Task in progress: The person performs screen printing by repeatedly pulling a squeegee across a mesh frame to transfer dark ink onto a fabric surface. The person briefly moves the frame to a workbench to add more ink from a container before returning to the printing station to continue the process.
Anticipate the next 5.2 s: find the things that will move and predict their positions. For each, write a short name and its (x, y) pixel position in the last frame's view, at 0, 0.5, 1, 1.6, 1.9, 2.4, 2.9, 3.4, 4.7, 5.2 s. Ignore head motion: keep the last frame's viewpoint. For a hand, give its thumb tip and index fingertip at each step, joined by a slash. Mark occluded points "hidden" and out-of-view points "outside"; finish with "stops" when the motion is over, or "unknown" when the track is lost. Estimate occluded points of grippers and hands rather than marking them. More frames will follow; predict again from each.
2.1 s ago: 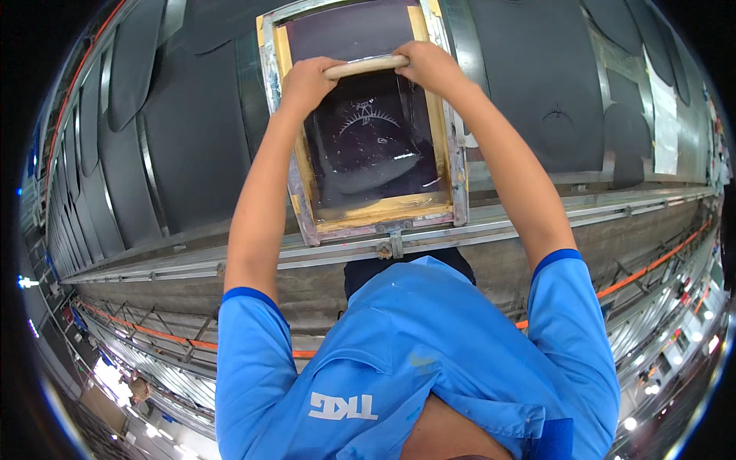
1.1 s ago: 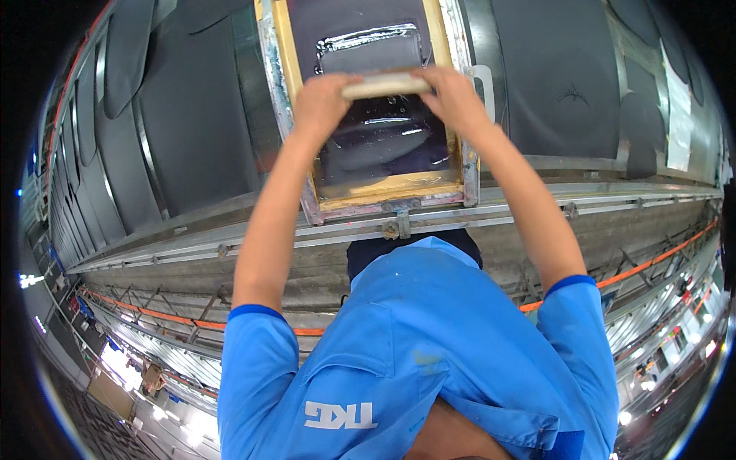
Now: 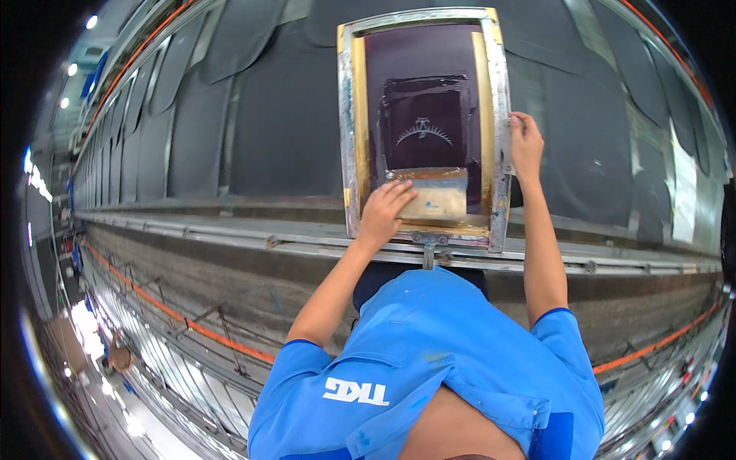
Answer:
wooden-handled squeegee: (428, 198) (433, 204) (417, 228) (436, 106) (434, 144) (436, 96) (429, 197) (430, 190) (264, 192) (261, 193)
metal screen printing frame with mesh: (423, 127) (428, 128) (427, 133) (429, 135) (429, 135) (429, 135) (429, 135) (425, 131) (273, 128) (276, 132)
left hand: (396, 213)/(414, 190) (400, 217)/(419, 194) (386, 242)/(406, 222) (408, 107)/(419, 97) (405, 142)/(419, 134) (412, 97)/(419, 86) (396, 197)/(412, 183) (397, 201)/(413, 183) (240, 207)/(247, 189) (236, 209)/(245, 191)
right hand: (514, 116)/(513, 115) (514, 130)/(512, 129) (511, 130)/(509, 127) (462, 115)/(462, 97) (462, 157)/(458, 137) (463, 104)/(462, 92) (451, 217)/(451, 190) (507, 125)/(507, 121) (315, 119)/(318, 115) (435, 167)/(451, 153)

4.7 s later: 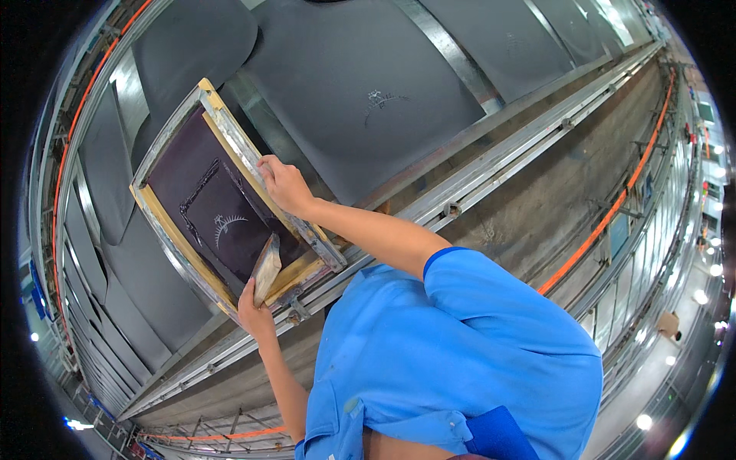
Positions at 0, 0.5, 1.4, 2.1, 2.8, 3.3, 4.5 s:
wooden-handled squeegee: (267, 269) (265, 273) (267, 269) (285, 295) (216, 192) (245, 240) (266, 262)
left hand: (257, 301)/(251, 280) (255, 305)/(250, 283) (259, 300)/(253, 280) (278, 317)/(271, 298) (203, 214)/(201, 195) (234, 261)/(231, 243) (258, 282)/(250, 264)
right hand: (263, 170)/(262, 164) (401, 129)/(406, 108) (283, 159)/(284, 148) (287, 148)/(287, 144) (236, 182)/(225, 169) (273, 232)/(255, 220) (273, 145)/(281, 136)

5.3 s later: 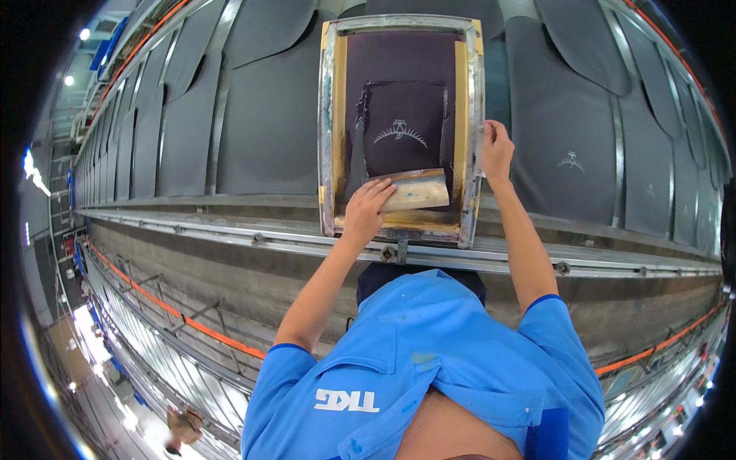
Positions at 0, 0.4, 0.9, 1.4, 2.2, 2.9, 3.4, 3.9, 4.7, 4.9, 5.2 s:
wooden-handled squeegee: (409, 191) (399, 218) (411, 99) (408, 167) (399, 181) (352, 174) (288, 180) (290, 169) (290, 162) (296, 105) (299, 136)
metal screen printing frame with mesh: (401, 127) (403, 132) (402, 132) (402, 132) (402, 132) (351, 114) (294, 126) stops
left hand: (380, 208)/(394, 185) (369, 231)/(388, 211) (382, 103)/(394, 91) (373, 170)/(390, 154) (371, 186)/(383, 172) (329, 196)/(333, 171) (268, 197)/(273, 177) (269, 180)/(279, 164) (268, 169)/(276, 157) (274, 112)/(280, 99) (275, 142)/(284, 130)
right hand: (487, 124)/(486, 123) (484, 127)/(485, 125) (434, 110)/(435, 95) (437, 182)/(433, 159) (453, 170)/(456, 156) (444, 93)/(442, 92) (367, 109)/(370, 109) (366, 119)/(378, 113) (313, 175)/(307, 155) (321, 107)/(316, 95) (322, 146)/(318, 129)

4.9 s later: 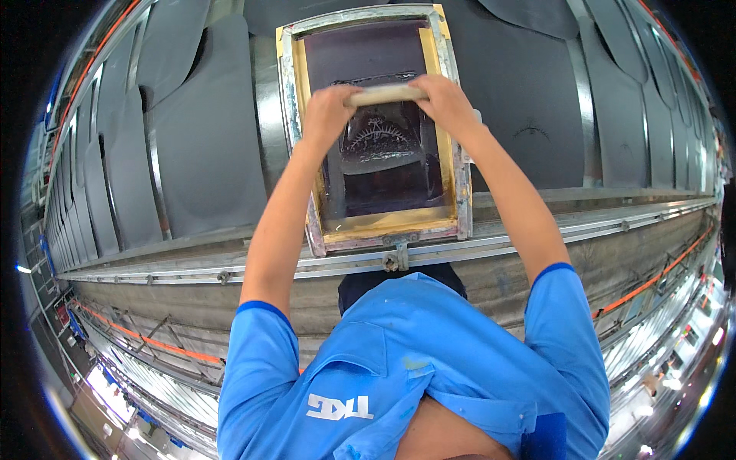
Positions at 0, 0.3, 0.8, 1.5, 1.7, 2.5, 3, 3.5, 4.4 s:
wooden-handled squeegee: (385, 95) (388, 134) (377, 107) (393, 203) (389, 199) (381, 210) (377, 84) (381, 111) (384, 179)
left hand: (352, 105)/(359, 88) (353, 143)/(363, 127) (348, 122)/(355, 106) (364, 228)/(374, 203) (360, 224)/(370, 198) (351, 231)/(364, 206) (340, 99)/(350, 78) (340, 129)/(350, 104) (350, 196)/(361, 173)
right hand: (420, 100)/(411, 84) (422, 144)/(414, 124) (467, 115)/(471, 105) (480, 93)/(475, 90) (472, 93)/(468, 91) (476, 106)/(476, 103) (417, 93)/(409, 71) (427, 121)/(416, 98) (475, 107)/(478, 98)

